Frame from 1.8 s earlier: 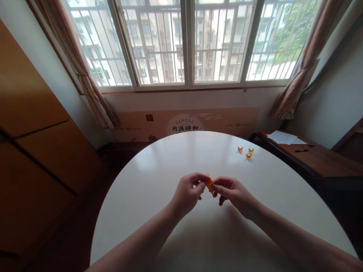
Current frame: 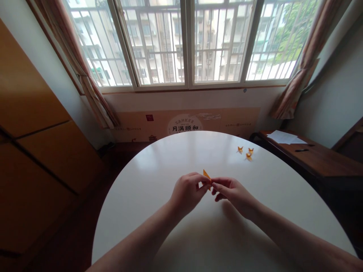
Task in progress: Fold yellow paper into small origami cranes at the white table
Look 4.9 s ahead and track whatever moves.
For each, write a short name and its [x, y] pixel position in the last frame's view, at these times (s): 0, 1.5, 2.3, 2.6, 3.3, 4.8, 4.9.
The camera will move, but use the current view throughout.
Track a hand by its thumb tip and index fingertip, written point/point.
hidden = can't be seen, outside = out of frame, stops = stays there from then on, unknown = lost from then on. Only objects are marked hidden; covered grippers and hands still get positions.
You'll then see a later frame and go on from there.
left hand: [208, 185]/[211, 185] [208, 184]/[213, 183] [211, 184]/[215, 179] [211, 181]/[214, 179] [213, 180]/[212, 183] [212, 188]/[214, 179] [212, 186]/[215, 179]
right hand: [211, 185]/[206, 183] [212, 184]/[208, 183] [213, 182]/[213, 175] [214, 182]/[214, 181] [214, 183]/[213, 183] stops

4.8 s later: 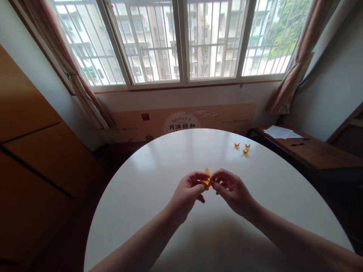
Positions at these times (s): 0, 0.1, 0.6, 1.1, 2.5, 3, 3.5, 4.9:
left hand: [208, 189]/[210, 180] [208, 187]/[211, 179] [208, 182]/[209, 180] [208, 184]/[206, 180] [209, 182]/[208, 182] [208, 181]/[198, 185] [204, 176]/[204, 182] [207, 179]/[207, 178]

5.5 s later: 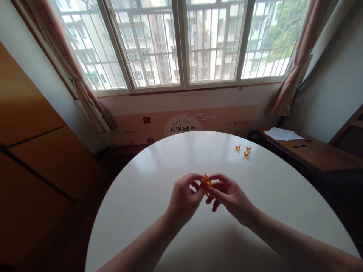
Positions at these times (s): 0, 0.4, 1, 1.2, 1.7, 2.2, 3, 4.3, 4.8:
left hand: [204, 187]/[208, 183] [202, 183]/[208, 182] [203, 182]/[201, 180] [205, 182]/[203, 185] [207, 183]/[206, 182] [209, 181]/[203, 185] [208, 180]/[206, 182] [204, 190]/[206, 173] [201, 182]/[203, 179]

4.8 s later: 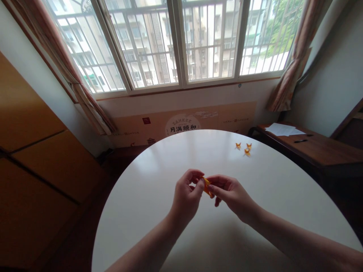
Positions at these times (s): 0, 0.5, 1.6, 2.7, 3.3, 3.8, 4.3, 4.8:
yellow folded origami paper: [207, 186] [208, 188] [207, 188] [211, 182] [212, 182] [212, 180] stops
left hand: [202, 181]/[203, 178] [210, 181]/[204, 176] [206, 176]/[205, 180] [211, 185]/[206, 182] [210, 182]/[208, 183] [210, 181]/[208, 180] [211, 185]/[209, 179] [214, 184]/[209, 176]
right hand: [207, 187]/[203, 183] [207, 187]/[204, 184] [207, 185]/[204, 189] [212, 180]/[208, 183] [211, 184]/[211, 188] [209, 184]/[207, 190] [210, 181]/[208, 188] [210, 182]/[210, 185]

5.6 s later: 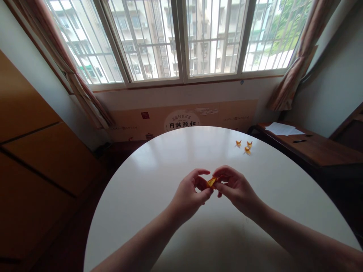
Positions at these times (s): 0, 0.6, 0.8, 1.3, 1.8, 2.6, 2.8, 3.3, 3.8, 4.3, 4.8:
left hand: [215, 191]/[211, 175] [215, 191]/[212, 176] [215, 191]/[212, 176] [216, 191]/[212, 177] [217, 186]/[214, 184] [211, 179]/[209, 184] [211, 180]/[210, 183] [211, 179]/[209, 181] [205, 173]/[206, 182] [206, 180]/[210, 186] [204, 180]/[208, 188]
right hand: [212, 184]/[214, 178] [214, 184]/[215, 179] [214, 181]/[214, 177] [214, 176]/[212, 175] [214, 179]/[211, 173] [209, 185]/[211, 184] [210, 186]/[211, 184] stops

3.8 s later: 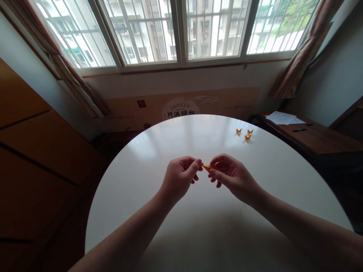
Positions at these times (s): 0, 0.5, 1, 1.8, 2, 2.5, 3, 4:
left hand: [202, 160]/[203, 169] [203, 167]/[207, 173] [201, 167]/[205, 175] [199, 168]/[204, 174] [202, 167]/[204, 177] [200, 164]/[203, 173] [206, 167]/[205, 172] [204, 163]/[203, 166]
right hand: [210, 171]/[211, 167] [210, 173]/[212, 168] [209, 173]/[211, 170] [209, 173]/[211, 169] [209, 175]/[210, 170] [209, 169]/[207, 163] [208, 167]/[206, 172] [208, 169]/[210, 178]

